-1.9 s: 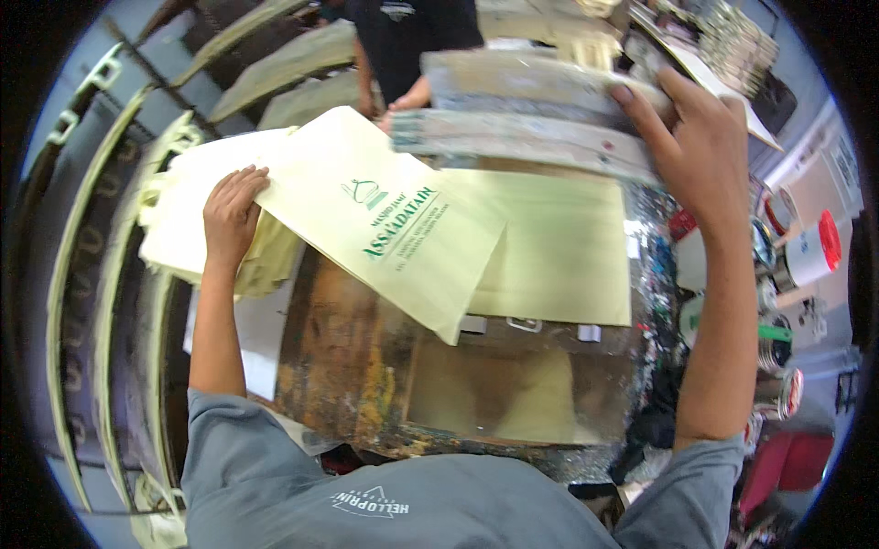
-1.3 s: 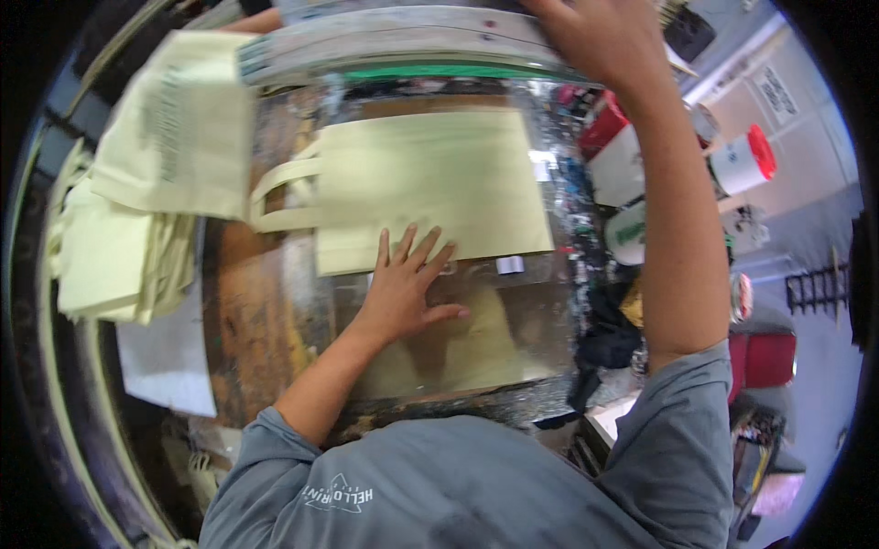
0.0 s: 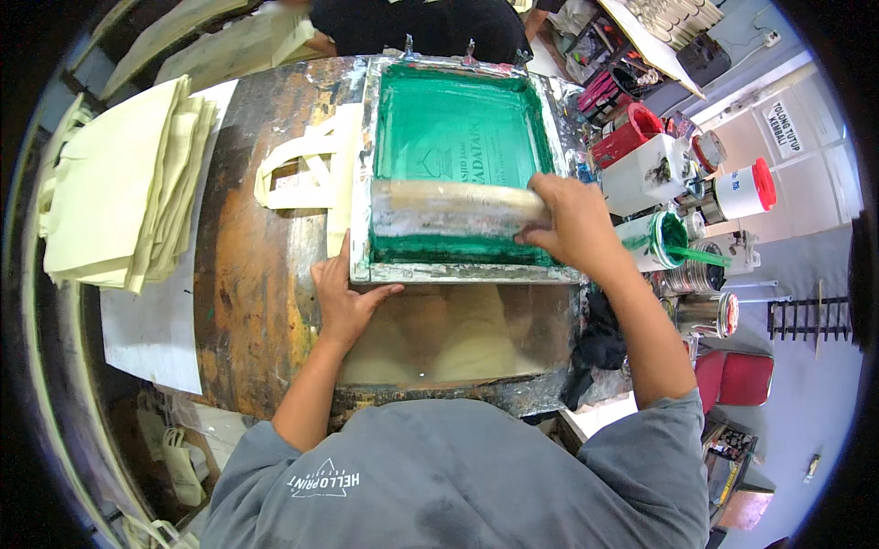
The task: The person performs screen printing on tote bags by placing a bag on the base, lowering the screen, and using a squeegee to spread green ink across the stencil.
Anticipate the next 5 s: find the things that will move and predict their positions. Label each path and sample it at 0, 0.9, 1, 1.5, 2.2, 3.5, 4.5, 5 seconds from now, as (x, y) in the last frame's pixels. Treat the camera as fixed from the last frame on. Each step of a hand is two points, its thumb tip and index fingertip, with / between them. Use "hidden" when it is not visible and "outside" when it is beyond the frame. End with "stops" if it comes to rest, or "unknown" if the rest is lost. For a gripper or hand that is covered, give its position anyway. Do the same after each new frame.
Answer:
wooden squeegee: (460, 209) (459, 80) (462, 64) stops
left hand: (399, 292)/(349, 229) (392, 303)/(344, 243) (392, 277)/(340, 204) (447, 75)/(414, 64) stops
right hand: (526, 236)/(534, 200) (503, 105)/(506, 74) (506, 93)/(509, 64) (487, 94)/(491, 66) stops

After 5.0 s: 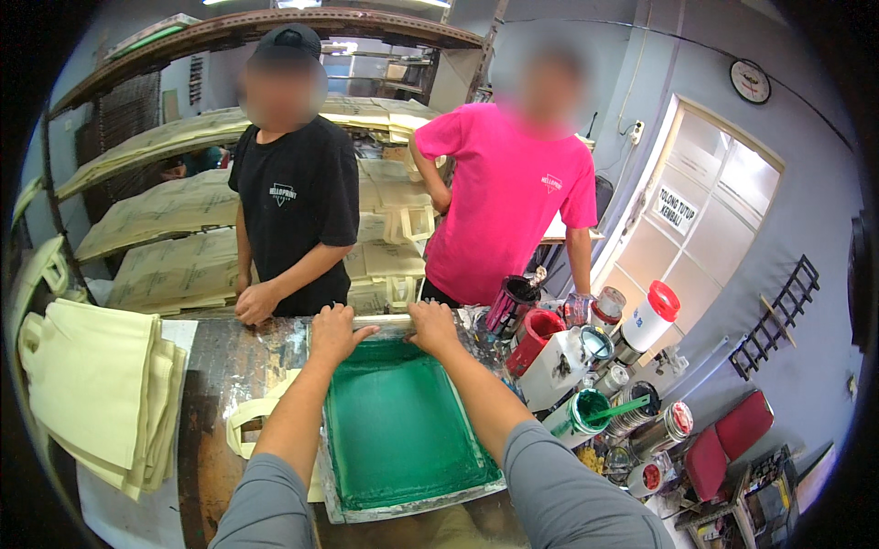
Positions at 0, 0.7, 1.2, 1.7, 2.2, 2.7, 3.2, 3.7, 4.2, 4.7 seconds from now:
wooden squeegee: (382, 324) (384, 345) (395, 405) (402, 459) (405, 459) stops
left hand: (377, 331)/(346, 319) (379, 357)/(347, 345) (390, 416)/(350, 404) (399, 473)/(359, 464) (402, 474)/(362, 462) (402, 474)/(364, 464) stops
right hand: (409, 339)/(411, 313) (419, 363)/(417, 336) (434, 416)/(435, 391) (453, 466)/(447, 442) stops

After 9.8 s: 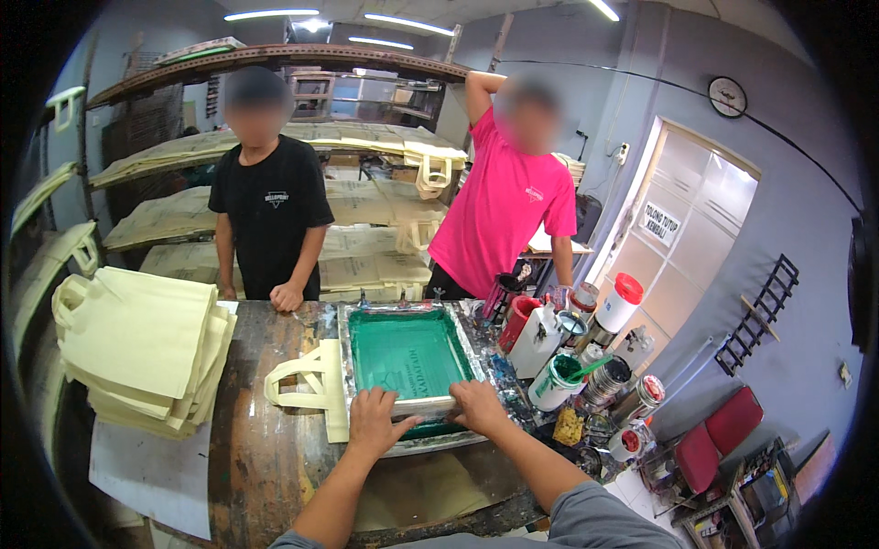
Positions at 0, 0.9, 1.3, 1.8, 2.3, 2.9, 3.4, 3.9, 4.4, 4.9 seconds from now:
left hand: (416, 423)/(392, 399) (385, 468)/(346, 426) stops
right hand: (452, 420)/(457, 397) (450, 422)/(452, 399) (451, 421)/(451, 398) (456, 420)/(453, 396) (455, 422)/(441, 389) stops

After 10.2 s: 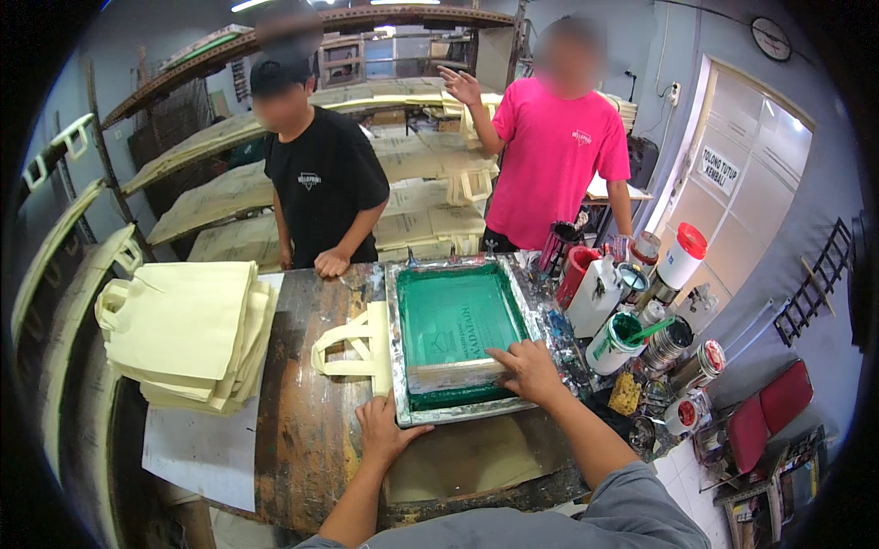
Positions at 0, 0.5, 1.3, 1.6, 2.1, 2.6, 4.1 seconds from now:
screen printing frame with green ink: (459, 336) (459, 336) (459, 336) (459, 336) (463, 333) (470, 314) (427, 261)
wooden squeegee: (464, 373) (466, 372) (466, 373) (465, 371) (463, 371) (463, 338) (433, 220)
cream tote bag: (369, 346) (369, 346) (369, 346) (369, 346) (369, 346) (369, 346) (443, 346)
left hand: (431, 431)/(395, 391) (432, 428)/(395, 397) (431, 429)/(394, 394) (433, 429)/(394, 393) (429, 425)/(390, 386) (423, 381)/(381, 350) (380, 396)/(381, 365)
right hand: (506, 383)/(490, 351) (503, 382)/(489, 350) (505, 383)/(489, 350) (504, 382)/(493, 350) (500, 381)/(486, 352) (480, 351)/(496, 323) (471, 223)/(495, 208)

